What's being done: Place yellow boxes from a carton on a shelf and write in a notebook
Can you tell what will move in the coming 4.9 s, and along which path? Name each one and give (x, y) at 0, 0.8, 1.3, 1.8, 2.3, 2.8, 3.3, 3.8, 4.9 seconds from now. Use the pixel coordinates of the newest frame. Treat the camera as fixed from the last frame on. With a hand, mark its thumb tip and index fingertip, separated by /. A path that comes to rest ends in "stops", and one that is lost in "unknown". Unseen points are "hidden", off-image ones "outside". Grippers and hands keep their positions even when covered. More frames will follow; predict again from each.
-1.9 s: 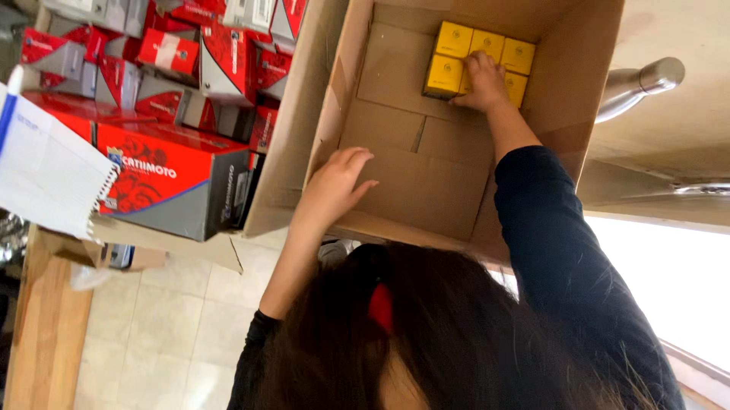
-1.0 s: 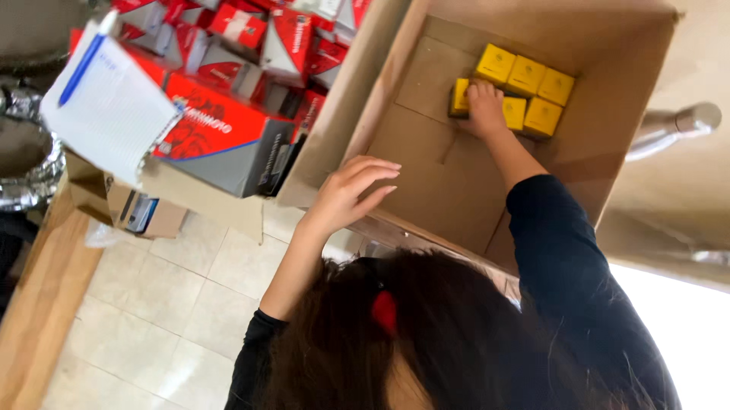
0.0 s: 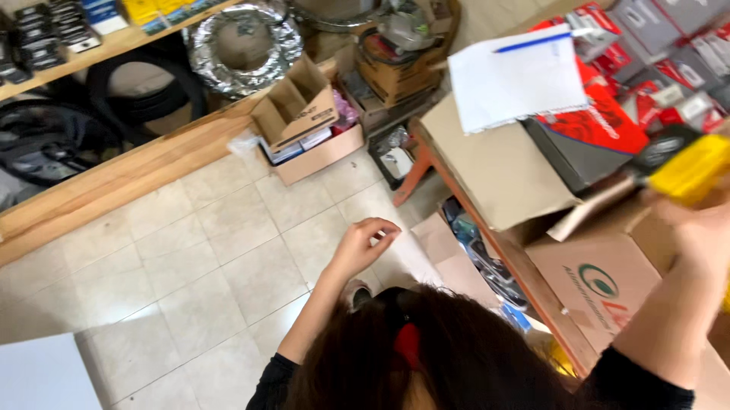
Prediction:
small yellow box: (684, 166) (308, 62) (239, 31) outside outside outside outside outside hidden
left hand: (395, 233)/(398, 232) (299, 75)/(293, 67) (224, 31)/(229, 34) outside outside outside outside outside (348, 29)/(365, 7)
right hand: (648, 177)/(690, 143) (321, 66)/(281, 34) outside outside outside outside outside outside (338, 15)/(346, 39)

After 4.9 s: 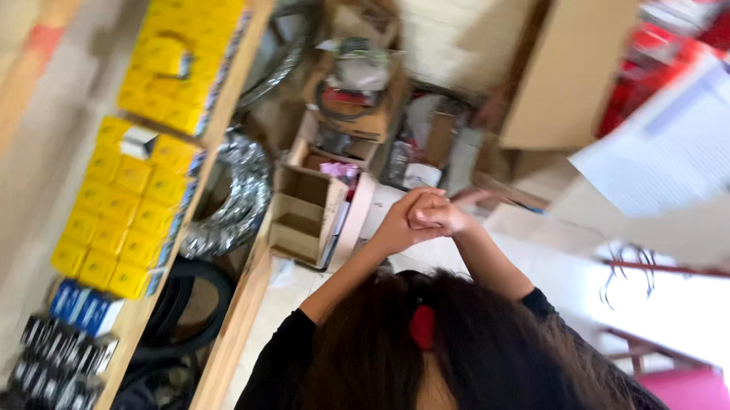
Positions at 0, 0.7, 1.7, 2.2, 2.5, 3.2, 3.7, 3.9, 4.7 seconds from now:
small yellow box: hidden outside outside outside outside outside (680, 406) outside (358, 273)
left hand: (447, 233)/(440, 192) outside outside outside outside outside (682, 401)/(617, 383) outside/(556, 404) (365, 278)/(335, 280)
right hand: (410, 215)/(433, 229) outside outside outside outside outside (707, 406)/outside (631, 395)/outside (374, 253)/(362, 244)

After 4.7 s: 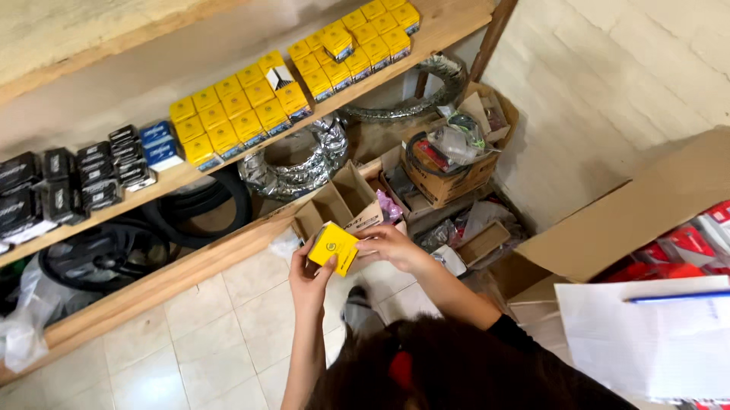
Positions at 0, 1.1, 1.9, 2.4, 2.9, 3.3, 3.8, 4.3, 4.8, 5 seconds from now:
small yellow box: (333, 248) (432, 56) (418, 26) (416, 30) (416, 30) (416, 30) hidden hidden hidden hidden
left hand: (335, 255)/(314, 241) (366, 89)/(359, 82) (378, 83)/(374, 81) (376, 89)/(372, 87) (371, 148)/(373, 148) (420, 211)/(420, 213) outside outside outside outside
right hand: (355, 243)/(353, 233) (447, 60)/(442, 66) (429, 23)/(432, 31) (431, 45)/(433, 42) (410, 195)/(412, 191) (423, 247)/(427, 241) outside outside outside outside

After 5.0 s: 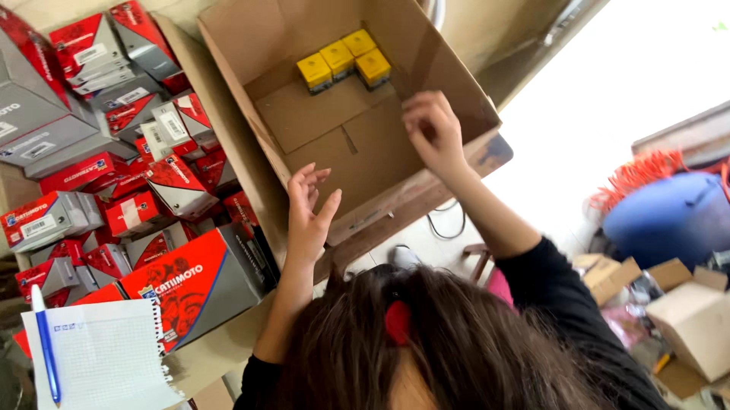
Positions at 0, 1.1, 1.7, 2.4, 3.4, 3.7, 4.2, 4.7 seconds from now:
small yellow box: (372, 67) (382, 57) (358, 96) outside outside outside outside outside
left hand: (337, 192)/(312, 166) (336, 136)/(309, 128) (328, 157)/(312, 147) outside outside outside outside outside
right hand: (404, 120)/(402, 117) (386, 92)/(367, 55) (360, 109)/(348, 75) outside outside outside outside outside

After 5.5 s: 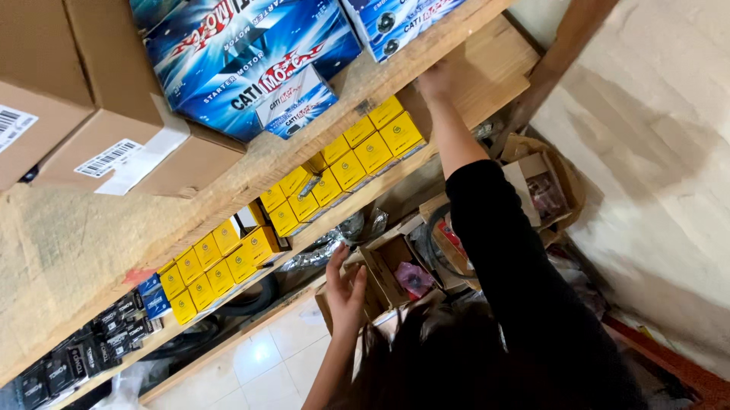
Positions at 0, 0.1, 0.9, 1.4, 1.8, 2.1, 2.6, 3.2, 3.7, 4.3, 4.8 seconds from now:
left hand: (363, 270)/(348, 251) (360, 269)/(344, 247) (364, 287)/(340, 257) (337, 389)/(323, 349) outside outside outside outside outside outside outside
right hand: (408, 65)/(423, 75) (404, 65)/(420, 71) (425, 72)/(436, 54) (442, 300)/(455, 286) outside outside outside outside unknown

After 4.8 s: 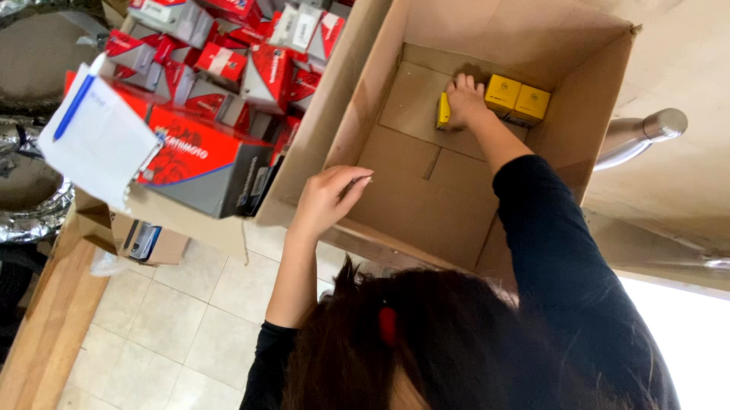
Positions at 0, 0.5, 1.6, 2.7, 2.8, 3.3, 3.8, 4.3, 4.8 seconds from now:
small yellow box: (449, 109) (326, 107) outside outside outside outside outside outside outside
left hand: (364, 182)/(368, 174) (200, 344)/(201, 329) outside outside outside outside outside outside outside
right hand: (446, 128)/(452, 90) (349, 122)/(339, 58) outside outside outside outside outside outside outside

